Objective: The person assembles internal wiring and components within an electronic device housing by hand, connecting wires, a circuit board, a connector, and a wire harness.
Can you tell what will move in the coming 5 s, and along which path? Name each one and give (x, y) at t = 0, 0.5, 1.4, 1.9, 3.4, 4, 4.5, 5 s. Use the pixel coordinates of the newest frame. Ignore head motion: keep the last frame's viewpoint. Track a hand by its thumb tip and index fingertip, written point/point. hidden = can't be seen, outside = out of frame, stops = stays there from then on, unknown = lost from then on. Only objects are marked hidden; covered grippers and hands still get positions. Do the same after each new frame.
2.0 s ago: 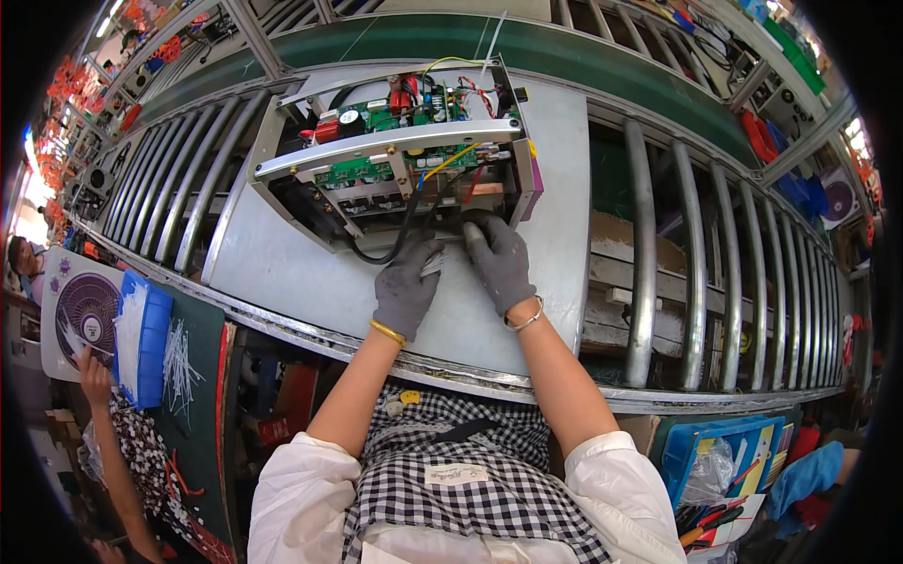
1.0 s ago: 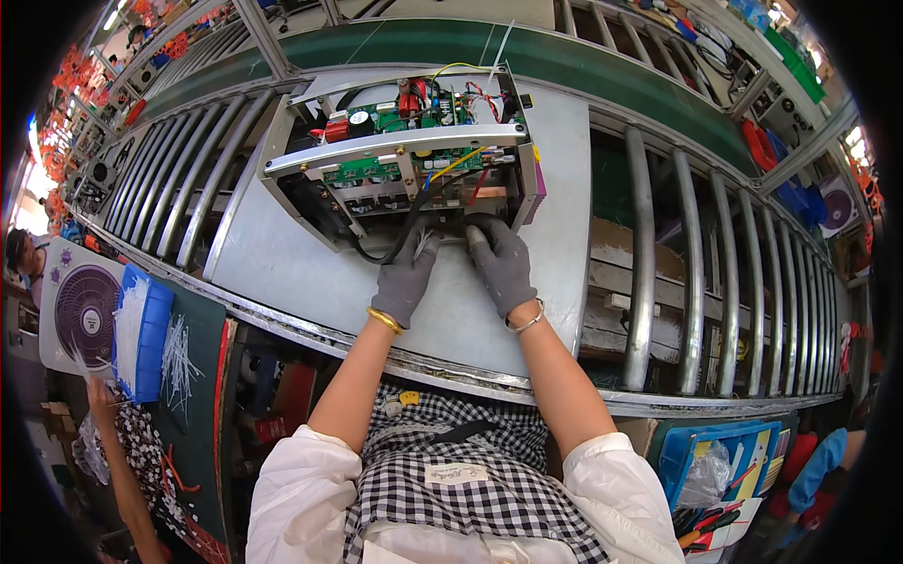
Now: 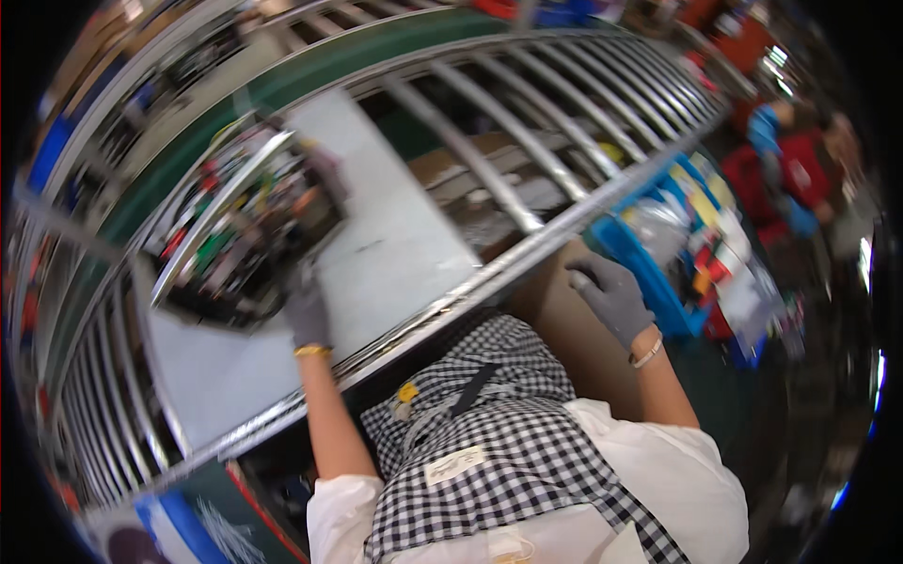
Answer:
blue-handled pliers: hidden (689, 261) (681, 260) (696, 262) (357, 209) (357, 200) (345, 203) (335, 204)
bunch of white cable ties: (306, 272) (295, 274) (291, 279) (325, 270) (224, 141) (225, 141) (222, 146) (217, 148)
left hand: (316, 274)/(309, 264) (304, 273)/(301, 263) (300, 280)/(297, 267) (328, 270)/(326, 248) (223, 142)/(224, 136) (223, 147)/(222, 136) stops
right hand: (579, 279)/(575, 269) (700, 268)/(705, 259) (691, 261)/(688, 248) (712, 252)/(725, 240) (364, 219)/(370, 235) (358, 219)/(371, 222) (341, 224)/(344, 224) (327, 219)/(335, 212)

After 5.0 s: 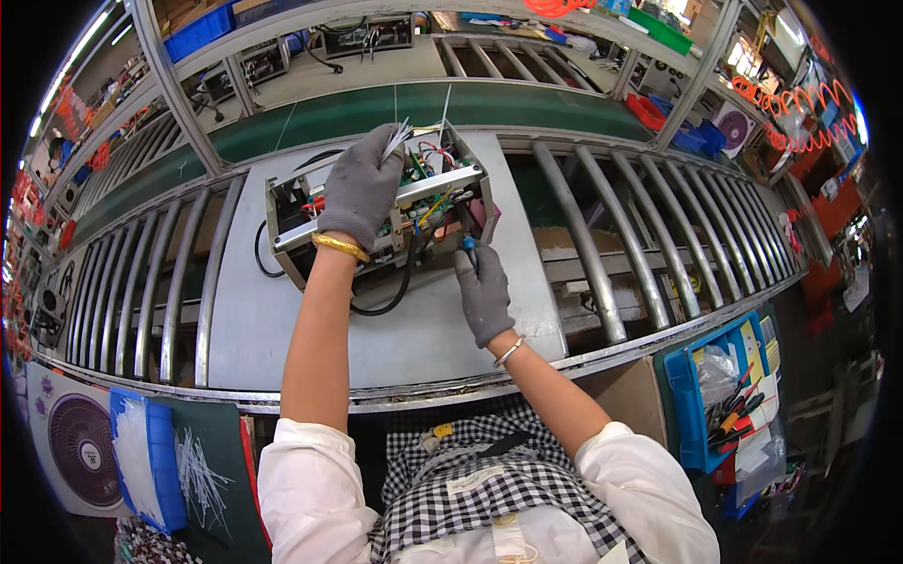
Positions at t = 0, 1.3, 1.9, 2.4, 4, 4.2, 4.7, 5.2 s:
blue-handled pliers: (468, 241) (494, 225) (483, 234) (494, 221) (492, 228) (497, 222) (488, 226) (478, 261)
bunch of white cable ties: (397, 138) (399, 143) (401, 150) (405, 151) stops
left hand: (402, 145)/(401, 133) (402, 149)/(403, 136) (407, 158)/(406, 140) stops
right hand: (460, 253)/(466, 248) (497, 243)/(504, 230) (479, 248)/(483, 238) (502, 248)/(507, 249) (487, 248)/(496, 251) (500, 247)/(511, 248) (481, 249)/(487, 255) (473, 257)/(478, 269)

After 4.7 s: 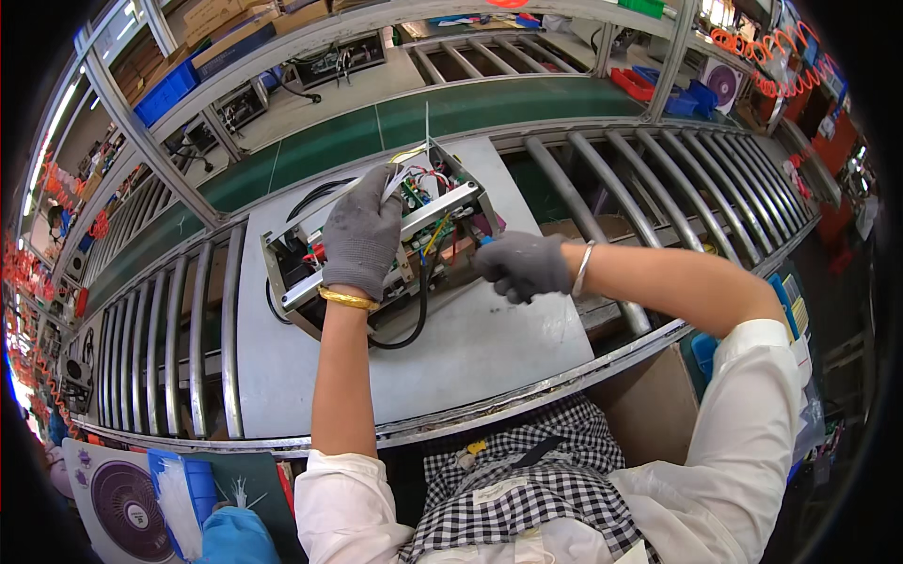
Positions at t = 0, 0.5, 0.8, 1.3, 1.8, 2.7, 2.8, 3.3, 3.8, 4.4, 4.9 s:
open metal device housing with circuit boards: (378, 235) (378, 239) (371, 242) (375, 255) stops
blue-handled pliers: (487, 243) (483, 279) (538, 333) (639, 332) (751, 359) hidden hidden hidden hidden hidden hidden
bunch of white cable ties: (395, 182) (392, 178) (375, 175) (477, 292) (434, 287) (444, 281) (445, 281) (451, 277) (443, 246) (472, 264) (450, 238)
left hand: (399, 195)/(396, 171) (394, 192)/(391, 169) (381, 185)/(382, 169) (475, 291)/(473, 257) (453, 280)/(453, 287) (451, 260)/(457, 254) (457, 263)/(455, 254) (463, 273)/(458, 257) (454, 238)/(447, 230) (462, 270)/(467, 242) (460, 239)/(455, 232)
right hand: (483, 267)/(491, 273) (476, 277)/(484, 287) (548, 366)/(540, 345) (640, 358)/(639, 318) (748, 369)/(760, 344) (433, 253)/(437, 268) (443, 243)/(439, 240) (480, 244)/(476, 235) (472, 243)/(476, 238) (485, 255)/(482, 249) (481, 237)/(484, 236)

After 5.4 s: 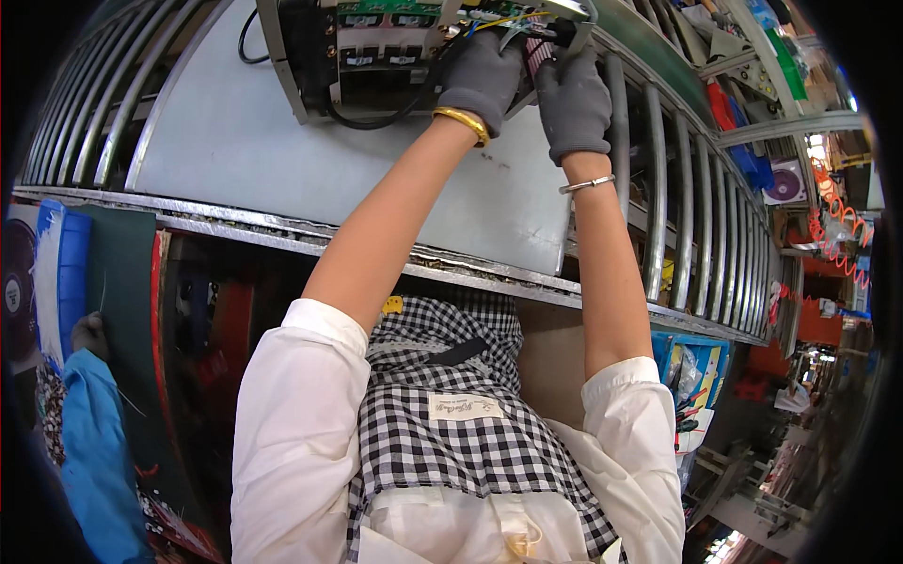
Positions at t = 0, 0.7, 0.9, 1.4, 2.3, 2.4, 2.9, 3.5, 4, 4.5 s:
open metal device housing with circuit boards: (416, 42) (418, 66) (419, 67) (415, 60) (421, 17) (430, 10) outside outside outside outside
bunch of white cable ties: (514, 31) (537, 33) (540, 32) (542, 40) outside outside outside outside outside hidden
left hand: (521, 41)/(506, 44) (532, 41)/(523, 41) (538, 40)/(531, 40) (534, 45)/(524, 50) outside outside outside outside outside outside
right hand: (545, 59)/(572, 56) (553, 64)/(581, 53) (555, 62)/(585, 52) (553, 70)/(577, 78) outside outside outside outside outside outside

